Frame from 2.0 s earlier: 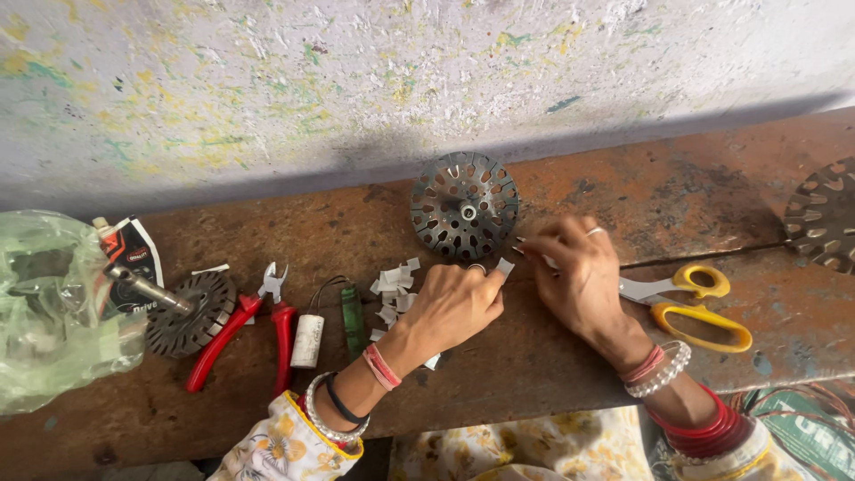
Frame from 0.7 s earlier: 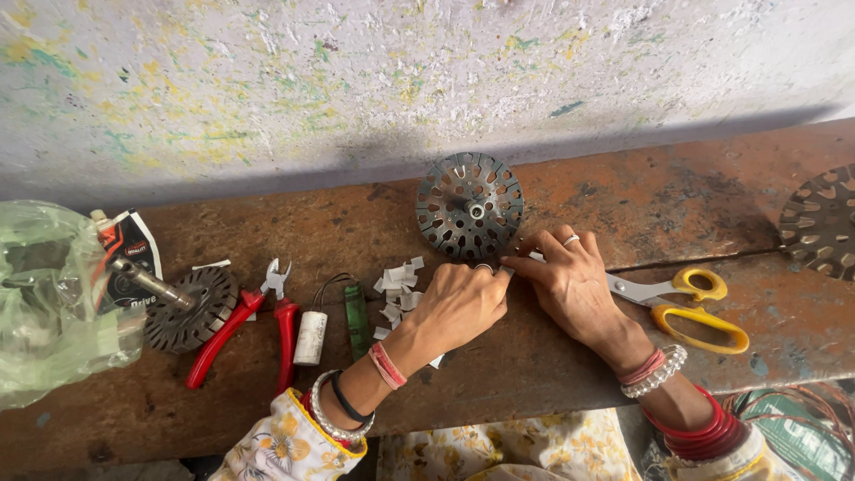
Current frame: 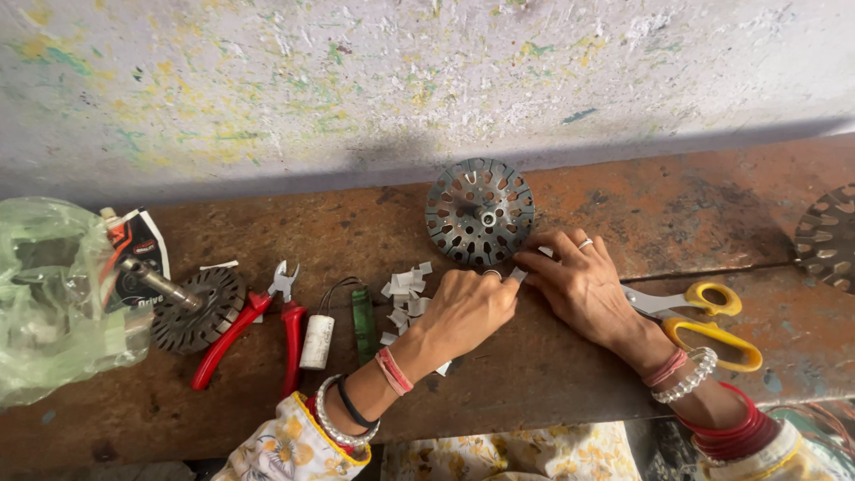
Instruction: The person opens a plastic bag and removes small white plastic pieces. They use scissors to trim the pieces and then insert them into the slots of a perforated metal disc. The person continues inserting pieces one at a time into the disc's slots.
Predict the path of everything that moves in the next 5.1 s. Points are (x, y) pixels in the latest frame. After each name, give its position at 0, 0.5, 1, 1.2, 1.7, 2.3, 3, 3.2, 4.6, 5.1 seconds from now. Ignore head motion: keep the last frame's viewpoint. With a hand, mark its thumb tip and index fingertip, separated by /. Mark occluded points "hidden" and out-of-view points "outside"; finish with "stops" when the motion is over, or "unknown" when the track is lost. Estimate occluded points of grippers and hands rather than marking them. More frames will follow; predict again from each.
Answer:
yellow-handled scissors: (657, 306) (657, 306) (657, 306) (657, 306) (660, 302) (663, 300) (672, 286) (671, 259) (649, 264) (649, 264)
left hand: (508, 296)/(503, 288) (517, 298)/(503, 278) (514, 278)/(512, 270) (508, 282)/(504, 271) (506, 293)/(503, 288) (536, 321)/(507, 307) (529, 319)/(510, 292) (516, 310)/(507, 293) (505, 308)/(497, 308) (502, 306)/(496, 303)
right hand: (534, 281)/(519, 259) (533, 280)/(526, 264) (529, 282)/(526, 268) (529, 277)/(525, 265) (545, 266)/(552, 245) (550, 266)/(559, 246) (562, 253)/(559, 244) (566, 256)/(558, 248) (539, 271)/(543, 262) (541, 285)/(543, 277)

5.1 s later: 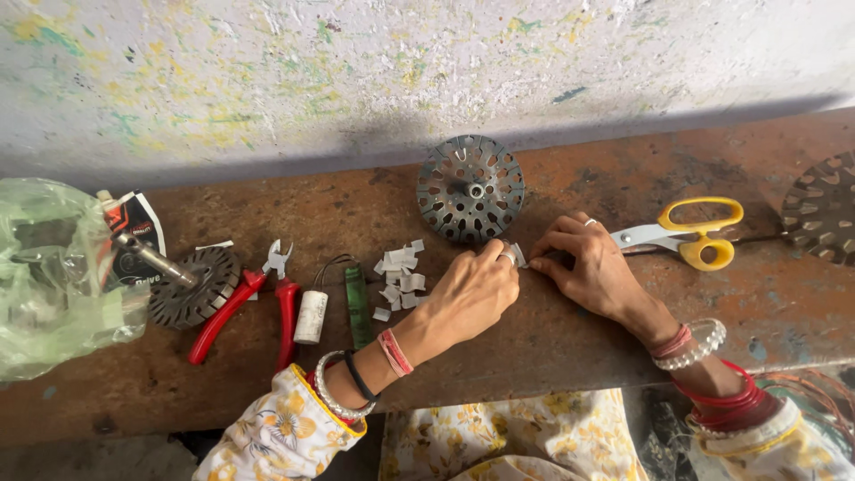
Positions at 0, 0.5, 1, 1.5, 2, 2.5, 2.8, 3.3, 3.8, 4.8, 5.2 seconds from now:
left hand: (498, 284)/(492, 281) (491, 258)/(491, 246) (512, 276)/(490, 242) (506, 271)/(502, 252) (496, 267)/(489, 265) (502, 268)/(494, 266) (501, 267)/(496, 262) (504, 267)/(494, 264) (503, 267)/(492, 265) (499, 265)/(494, 265) (511, 276)/(497, 262)

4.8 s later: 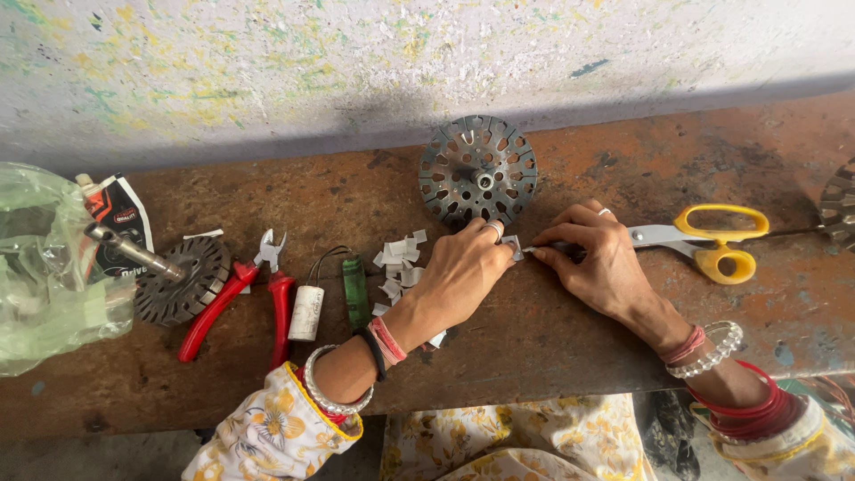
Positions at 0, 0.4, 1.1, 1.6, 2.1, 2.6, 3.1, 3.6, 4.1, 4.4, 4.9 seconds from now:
small white plastic piece: (513, 247) (512, 260) (515, 257) (518, 259) (518, 263) (521, 265) (522, 260) (516, 254) (522, 260) (526, 252) (519, 271)
left hand: (502, 260)/(496, 260) (515, 272)/(500, 257) (517, 265)/(513, 251) (514, 262)/(511, 253) (518, 267)/(513, 260) (519, 264)/(512, 262) (515, 259)/(520, 255) (510, 251)/(516, 252) (517, 264)/(520, 260) (521, 266)/(523, 248) (523, 281)/(522, 259)
right hand: (541, 255)/(538, 240) (541, 254)/(538, 240) (535, 259)/(525, 242) (534, 263)/(527, 249) (534, 265)/(527, 255) (533, 269)/(530, 257) (539, 260)/(537, 254) (539, 262)/(527, 237) (538, 259)/(525, 243) (537, 255)/(542, 230) (535, 267)/(541, 252)

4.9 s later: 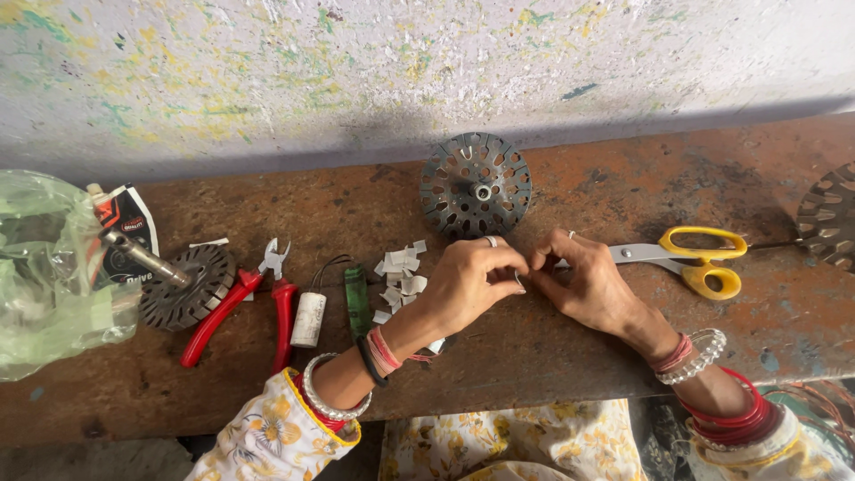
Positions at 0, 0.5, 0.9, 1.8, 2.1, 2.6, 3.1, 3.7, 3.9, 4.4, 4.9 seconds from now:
small white plastic piece: (518, 279) (518, 258) (524, 260) (536, 240) (526, 226) (486, 139) (485, 152) (493, 153) (494, 153) hidden hidden
left hand: (522, 289)/(520, 268) (517, 270)/(517, 263) (519, 272)/(521, 263) (456, 130)/(456, 127) (457, 144)/(460, 137) (450, 154)/(459, 156) (461, 151)/(466, 140) (474, 154)/(473, 135) (477, 154)/(476, 134) (478, 157)/(477, 136) (481, 159)/(481, 139)
right hand: (533, 276)/(539, 261) (528, 284)/(521, 246) (531, 275)/(523, 251) (547, 244)/(543, 234) (539, 229)/(535, 218) (494, 138)/(493, 128) (496, 153)/(498, 140) (502, 150)/(505, 144) (503, 150)/(506, 147) (506, 151)/(510, 149) (510, 153)/(512, 153)

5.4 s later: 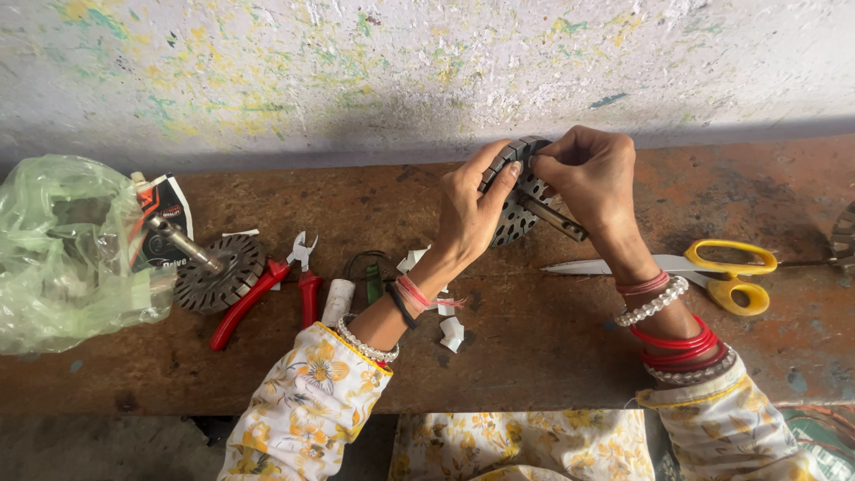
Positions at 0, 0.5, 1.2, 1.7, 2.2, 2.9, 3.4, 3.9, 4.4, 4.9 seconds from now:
small white plastic piece: hidden hidden (513, 158) (514, 159) (516, 159) (520, 160) (529, 162) (532, 165) (521, 160) (529, 164)
left hand: (516, 166)/(516, 142) (514, 165)/(511, 142) (490, 156)/(494, 144) (493, 158)/(498, 143) (496, 158)/(500, 142) (500, 160)/(503, 144) (509, 163)/(514, 145) (506, 161)/(512, 143) (495, 158)/(501, 144) (505, 162)/(510, 145)
right hand: (542, 156)/(545, 162) (536, 160)/(540, 158) (522, 170)/(522, 149) (523, 165)/(524, 152) (530, 167)/(524, 154) (521, 168)/(531, 172) (530, 168)/(536, 184) (543, 172)/(542, 171) (531, 168)/(531, 152) (540, 160)/(540, 153)

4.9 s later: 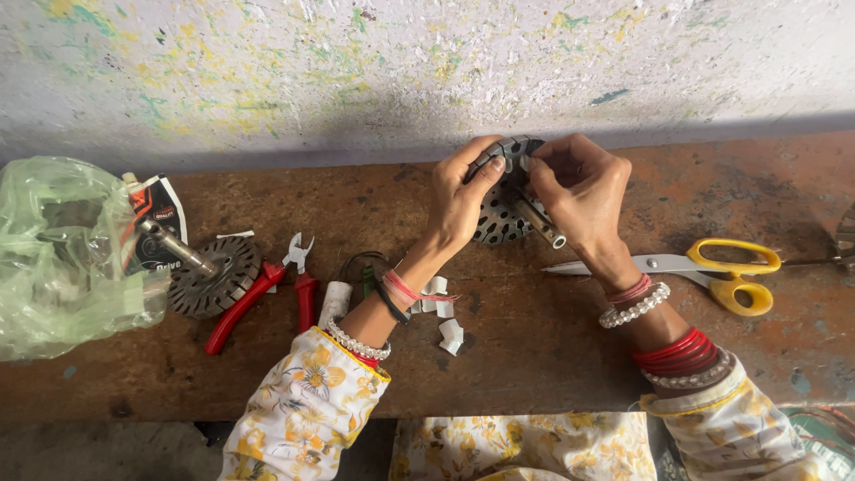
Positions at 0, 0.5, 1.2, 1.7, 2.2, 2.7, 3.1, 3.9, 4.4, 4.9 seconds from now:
small white plastic piece: hidden hidden hidden hidden hidden hidden hidden (421, 245) (420, 252) (512, 279)
left hand: (502, 161)/(507, 144) (507, 165)/(513, 146) (492, 157)/(497, 138) (503, 166)/(499, 153) (501, 170)/(493, 152) (497, 169)/(477, 148) (454, 184)/(435, 151) (404, 251)/(405, 235) (417, 253)/(422, 239) (510, 284)/(510, 276)
right hand: (538, 159)/(538, 152) (541, 158)/(552, 152) (522, 169)/(528, 128) (527, 177)/(523, 130) (531, 174)/(526, 122) (536, 167)/(537, 121) (551, 150)/(546, 128) (601, 189)/(585, 188) (582, 284)/(579, 262) (553, 279)/(548, 251)

